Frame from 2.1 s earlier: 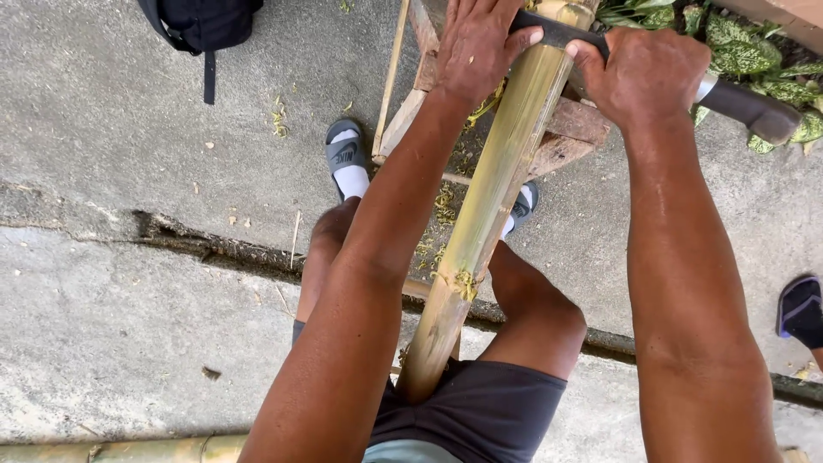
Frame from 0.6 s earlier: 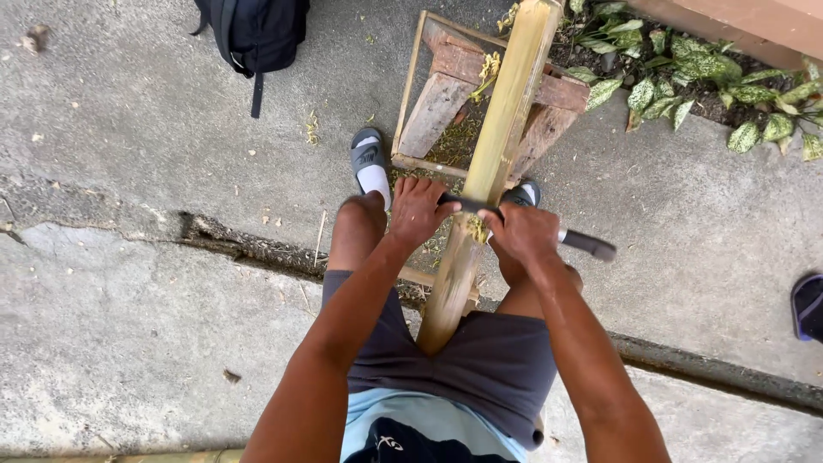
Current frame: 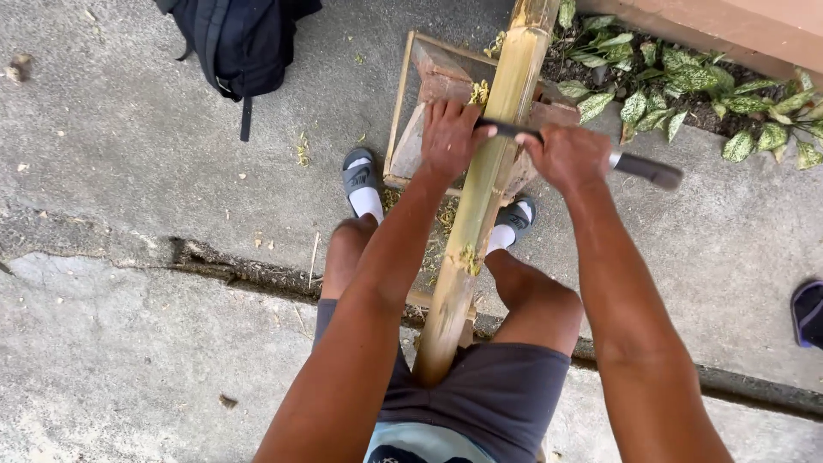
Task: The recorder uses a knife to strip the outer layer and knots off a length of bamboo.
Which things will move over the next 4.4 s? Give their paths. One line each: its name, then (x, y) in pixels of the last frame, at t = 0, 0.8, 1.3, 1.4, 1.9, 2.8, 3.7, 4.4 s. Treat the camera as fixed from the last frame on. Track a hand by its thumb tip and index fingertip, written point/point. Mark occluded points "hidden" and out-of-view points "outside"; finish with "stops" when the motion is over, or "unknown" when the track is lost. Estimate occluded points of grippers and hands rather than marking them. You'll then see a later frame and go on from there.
long knife with dark handle: (547, 139) (535, 172) (520, 238) (521, 242) (510, 250) (492, 302) (481, 255) (480, 244)
left hand: (494, 131)/(474, 117) (485, 161)/(466, 149) (480, 224)/(464, 208) (482, 228)/(465, 212) (471, 236)/(459, 211) (439, 291)/(440, 276) (432, 239)/(428, 224) (449, 241)/(436, 228)
right hand: (516, 141)/(537, 145) (506, 172)/(540, 183) (500, 234)/(523, 240) (501, 239)/(523, 248) (491, 253)/(509, 261) (519, 317)/(533, 312) (505, 258)/(515, 262) (497, 256)/(503, 253)

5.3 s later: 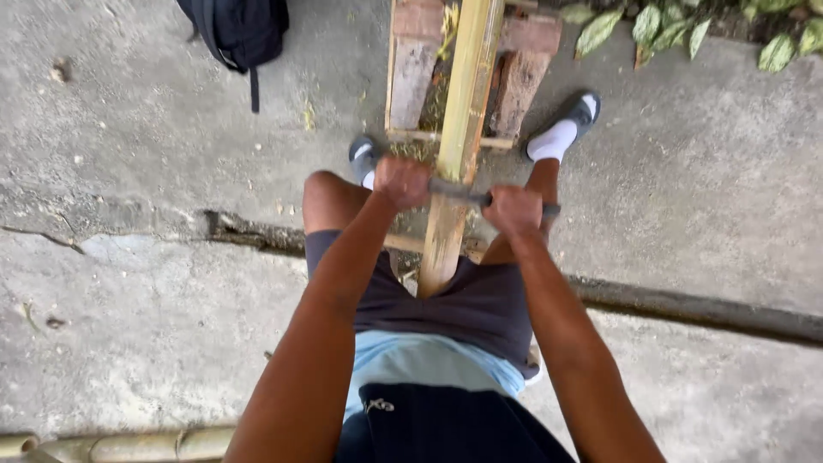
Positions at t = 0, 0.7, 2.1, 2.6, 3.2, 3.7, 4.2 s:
long knife with dark handle: (464, 194) (462, 224) (470, 201) (465, 202) (471, 195) (467, 205) (473, 183)
left hand: (426, 196)/(415, 195) (433, 209)/(414, 212) (431, 192)/(420, 191) (419, 197)/(412, 199) (428, 190)/(427, 188) (426, 201)/(420, 199) (436, 183)/(427, 183)
right hand: (487, 207)/(494, 208) (484, 227)/(490, 228) (489, 208)/(500, 209) (488, 212)/(494, 209) (491, 203)/(501, 204) (491, 215)/(499, 215) (497, 203)/(507, 203)

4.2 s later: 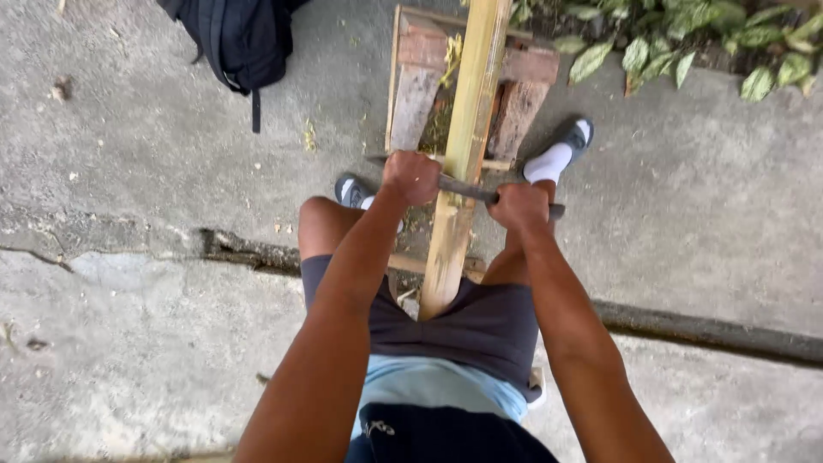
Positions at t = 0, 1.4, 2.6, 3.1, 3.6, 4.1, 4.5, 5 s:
long knife with dark handle: (468, 190) (461, 246) (457, 214) (456, 205) (461, 238) (466, 232) (470, 190) (471, 211)
left hand: (431, 191)/(423, 190) (423, 227)/(421, 224) (422, 209)/(413, 214) (415, 201)/(407, 203) (420, 224)/(414, 224) (430, 219)/(423, 222) (428, 183)/(423, 181) (430, 205)/(422, 206)
right hand: (492, 210)/(501, 211) (484, 250)/(490, 243) (480, 225)/(492, 230) (480, 215)/(490, 219) (485, 243)/(493, 241) (493, 238)/(500, 238) (493, 195)/(502, 193) (493, 220)/(499, 215)

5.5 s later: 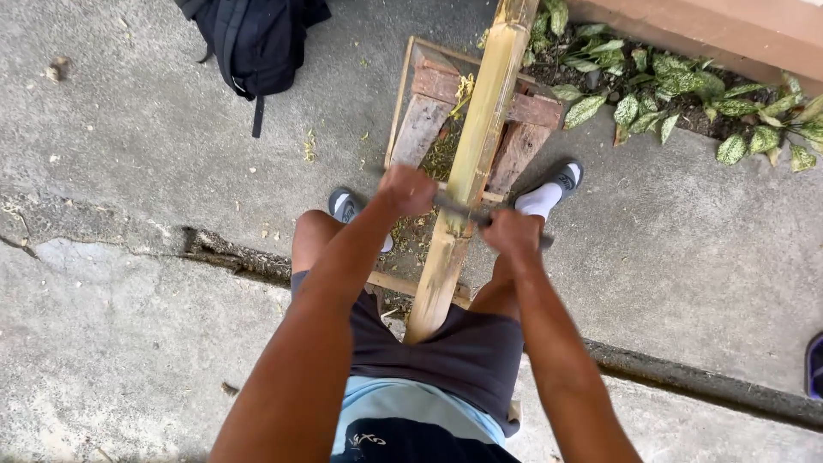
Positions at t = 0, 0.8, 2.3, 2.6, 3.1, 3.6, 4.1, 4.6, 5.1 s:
long knife with dark handle: (463, 211) (462, 226) (457, 249) (455, 252) (458, 231) (461, 240) (456, 272) (475, 213) (460, 247)
left hand: (429, 209)/(421, 209) (428, 221)/(423, 221) (417, 244)/(415, 241) (419, 240)/(416, 239) (419, 216)/(414, 214) (428, 227)/(420, 230) (424, 254)/(433, 253) (433, 205)/(429, 207) (419, 237)/(415, 237)
right hand: (482, 229)/(491, 231) (484, 242)/(492, 242) (481, 261)/(487, 265) (479, 265)/(485, 265) (477, 242)/(485, 240) (481, 253)/(489, 256) (479, 281)/(485, 281) (491, 234)/(500, 233) (483, 261)/(490, 262)

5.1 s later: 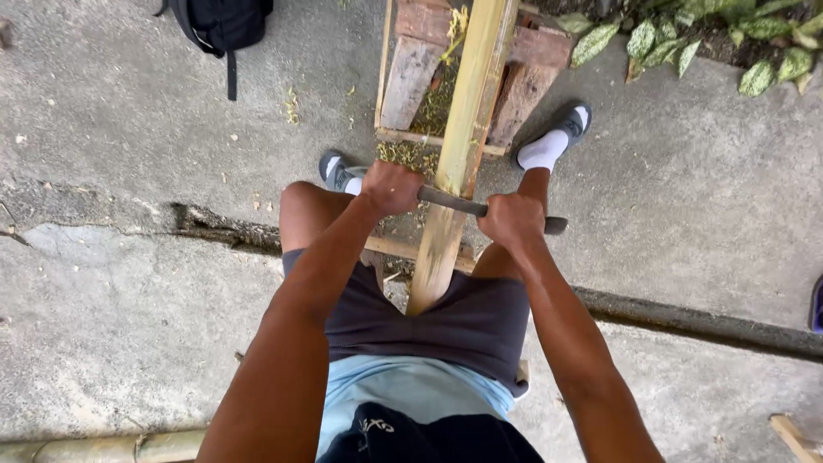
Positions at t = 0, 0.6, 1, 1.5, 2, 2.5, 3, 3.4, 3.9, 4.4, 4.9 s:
long knife with dark handle: (458, 203) (450, 192) (456, 206) (457, 191) (468, 167) (473, 167) (486, 85) (465, 195) (469, 159) (467, 109) (471, 116)
left hand: (413, 194)/(408, 194) (409, 189)/(400, 192) (415, 196)/(410, 198) (415, 183)/(410, 183) (421, 156)/(416, 156) (423, 147)/(417, 150) (435, 74)/(429, 76) (429, 184)/(425, 183) (420, 152)/(420, 149) (430, 113)/(421, 94) (440, 109)/(423, 96)
right hand: (484, 218)/(491, 218) (480, 212)/(490, 215) (485, 218)/(492, 221) (484, 205)/(493, 205) (491, 181)/(501, 180) (498, 176)/(510, 176) (514, 103)/(522, 108) (493, 208)/(502, 207) (495, 171)/(502, 169) (474, 117)/(493, 119) (473, 125)/(497, 135)

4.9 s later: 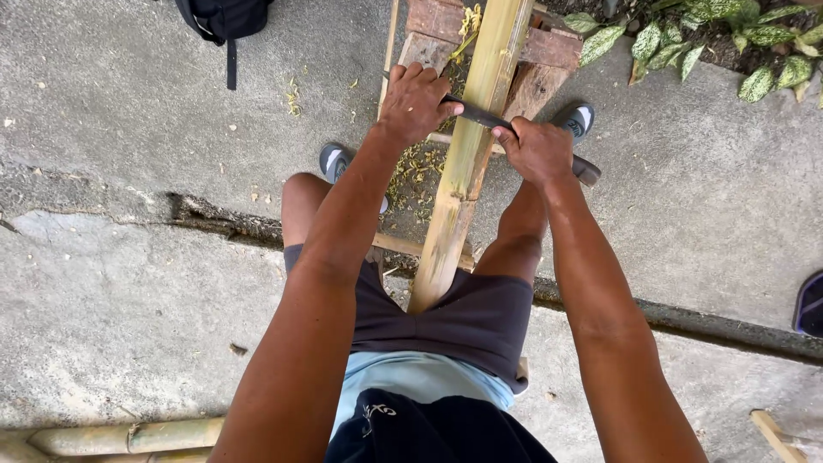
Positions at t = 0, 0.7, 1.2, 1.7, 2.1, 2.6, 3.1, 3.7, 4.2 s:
long knife with dark handle: (491, 121) (482, 182) (481, 186) (477, 175) (479, 192) (482, 186) (483, 176) (486, 200) (485, 193)
left hand: (460, 113)/(443, 98) (451, 175)/(434, 164) (444, 174)/(427, 165) (445, 170)/(427, 159) (445, 174)/(425, 167) (446, 177)/(430, 171) (453, 173)/(435, 165) (459, 182)/(441, 167) (463, 178)/(451, 167)
right hand: (493, 131)/(517, 141) (483, 190)/(506, 200) (475, 189)/(497, 197) (475, 185)/(495, 195) (475, 189)/(495, 200) (477, 189)/(499, 202) (482, 192)/(504, 202) (487, 202)/(503, 213) (488, 203)/(504, 213)

